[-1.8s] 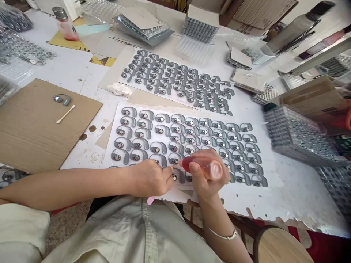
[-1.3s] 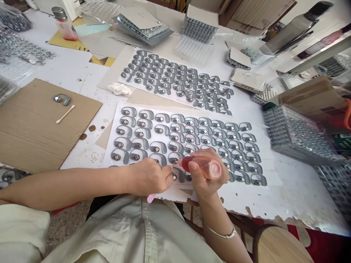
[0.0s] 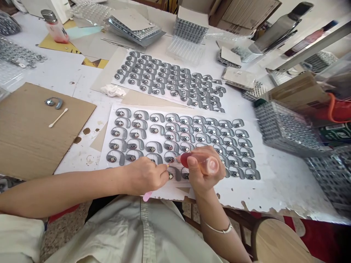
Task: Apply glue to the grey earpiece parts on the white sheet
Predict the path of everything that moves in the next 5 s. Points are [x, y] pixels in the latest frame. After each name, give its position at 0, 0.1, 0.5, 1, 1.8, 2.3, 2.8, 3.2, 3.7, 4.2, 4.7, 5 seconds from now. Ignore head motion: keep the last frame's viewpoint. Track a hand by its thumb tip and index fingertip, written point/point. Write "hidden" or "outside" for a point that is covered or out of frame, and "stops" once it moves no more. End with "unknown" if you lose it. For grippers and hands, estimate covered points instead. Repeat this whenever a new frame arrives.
red glue squeeze bottle: [197, 163] [198, 163] [208, 170] [203, 167] [201, 167] [202, 169] stops
pink pen-shaped tool: [152, 190] [152, 190] [152, 184] [152, 184] [152, 183] [152, 182] [152, 177] [153, 173] [151, 164] stops
right hand: [189, 155]/[192, 158] [189, 155]/[192, 158] [199, 163]/[203, 160] [194, 160]/[199, 159] [190, 161]/[197, 160] [192, 162]/[198, 163] [192, 163]/[198, 164] [191, 163]/[196, 166] [191, 163]/[195, 166] stops

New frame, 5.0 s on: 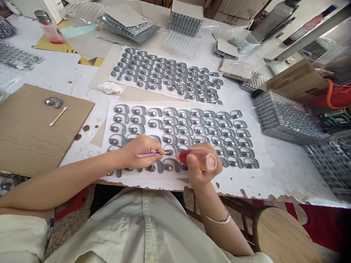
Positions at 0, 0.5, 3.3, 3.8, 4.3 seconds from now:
red glue squeeze bottle: [197, 159] [194, 158] [299, 185] [275, 169] [241, 146]
pink pen-shaped tool: [150, 154] [151, 154] hidden [81, 113] [132, 164]
white sheet with rows of grey earpieces: [180, 142] [180, 142] [171, 137] [172, 131] [172, 132]
right hand: [188, 153]/[191, 154] [186, 153]/[189, 154] [339, 187]/[300, 184] unknown

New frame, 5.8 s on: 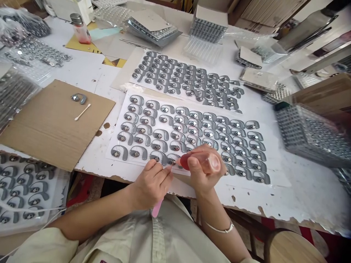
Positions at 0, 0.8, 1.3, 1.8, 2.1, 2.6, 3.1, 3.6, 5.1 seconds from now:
red glue squeeze bottle: [199, 162] [197, 162] [198, 163] [207, 176] [205, 173] [201, 172] [202, 175] [202, 176] [202, 178]
pink pen-shaped tool: [161, 199] [162, 201] [161, 201] [160, 200] [159, 199] [158, 199] [158, 199] [156, 196] [152, 172]
left hand: [170, 177]/[172, 175] [171, 176]/[172, 175] [172, 176]/[172, 176] [170, 175]/[171, 176] [169, 176]/[173, 176] [168, 176]/[172, 175] [168, 175]/[172, 175] [166, 172]/[171, 176] [167, 167]/[166, 172]
right hand: [189, 157]/[192, 158] [186, 155]/[190, 157] [188, 156]/[192, 158] [199, 170]/[204, 165] [196, 167]/[201, 163] [191, 166]/[197, 162] [192, 167]/[199, 164] [193, 169]/[199, 167] [193, 170]/[198, 170]

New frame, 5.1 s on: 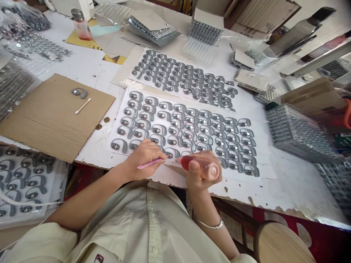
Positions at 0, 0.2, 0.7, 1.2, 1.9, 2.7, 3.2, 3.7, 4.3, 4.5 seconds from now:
red glue squeeze bottle: [198, 167] [198, 166] [199, 165] [198, 164] [196, 164] [209, 164] [310, 169] [289, 146] [253, 167] [237, 167]
pink pen-shaped tool: [151, 163] [151, 163] [151, 163] [150, 162] [151, 163] [153, 159] [148, 157] [187, 181] [174, 189] [175, 189]
left hand: [165, 158]/[164, 163] [165, 158]/[164, 163] [165, 158]/[164, 163] [165, 158]/[164, 163] [165, 158]/[164, 163] [165, 158]/[166, 161] [168, 157]/[170, 155] [203, 168]/[201, 168] [186, 174]/[187, 171] [186, 171]/[188, 170]
right hand: [190, 160]/[194, 160] [190, 160]/[193, 160] [192, 158]/[192, 160] [191, 158]/[191, 159] [190, 158]/[190, 159] [215, 160]/[208, 160] outside/[299, 158] [309, 139]/[282, 138] [253, 167]/[247, 157] [235, 168]/[230, 158]

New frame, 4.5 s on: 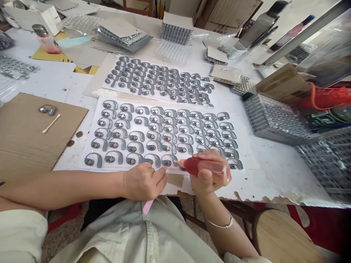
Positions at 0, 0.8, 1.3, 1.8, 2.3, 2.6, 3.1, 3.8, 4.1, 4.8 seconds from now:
red glue squeeze bottle: [205, 168] [188, 164] [189, 165] [189, 164] [191, 164] [191, 163] [191, 165] [194, 165] [192, 166] [194, 169]
pink pen-shaped tool: [151, 199] [151, 200] [151, 201] [151, 201] [150, 201] [150, 201] [150, 199] [150, 199] [150, 199] [149, 190]
right hand: [202, 169]/[199, 159] [179, 162]/[183, 159] [179, 161]/[183, 158] [179, 159]/[183, 160] [182, 159]/[185, 158] [182, 158]/[185, 159] [183, 159]/[187, 158] [184, 161]/[190, 158] [183, 162]/[188, 160] [184, 163]/[189, 164]

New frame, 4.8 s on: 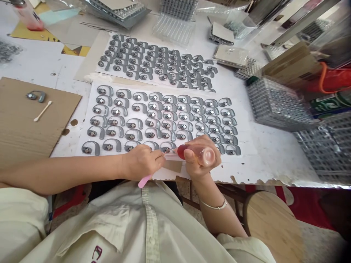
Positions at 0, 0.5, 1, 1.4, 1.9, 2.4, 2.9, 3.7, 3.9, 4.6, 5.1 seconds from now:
red glue squeeze bottle: [195, 153] [194, 155] [194, 155] [194, 155] [192, 156] [194, 156] [194, 156] [191, 155] [204, 150] [228, 101] [197, 122]
pink pen-shaped tool: [149, 175] [150, 164] [149, 157] [150, 155] [149, 154] [149, 152] [149, 153] [149, 152] [149, 153] [157, 151] [152, 162]
left hand: [160, 163]/[159, 160] [158, 155]/[161, 158] [155, 153]/[161, 158] [155, 153]/[161, 157] [155, 153]/[162, 156] [157, 153]/[162, 156] [157, 153]/[162, 156] [155, 153]/[161, 155] [156, 152]/[161, 156] [164, 142]/[167, 144] [163, 143]/[163, 144]
right hand: [184, 149]/[189, 149] [183, 151]/[189, 149] [184, 151]/[190, 149] [183, 152]/[188, 150] [182, 152]/[186, 150] [182, 153]/[187, 150] [185, 154]/[188, 151] [182, 152]/[184, 149] [210, 147]/[203, 147] [234, 89]/[223, 102] [191, 118]/[189, 122]

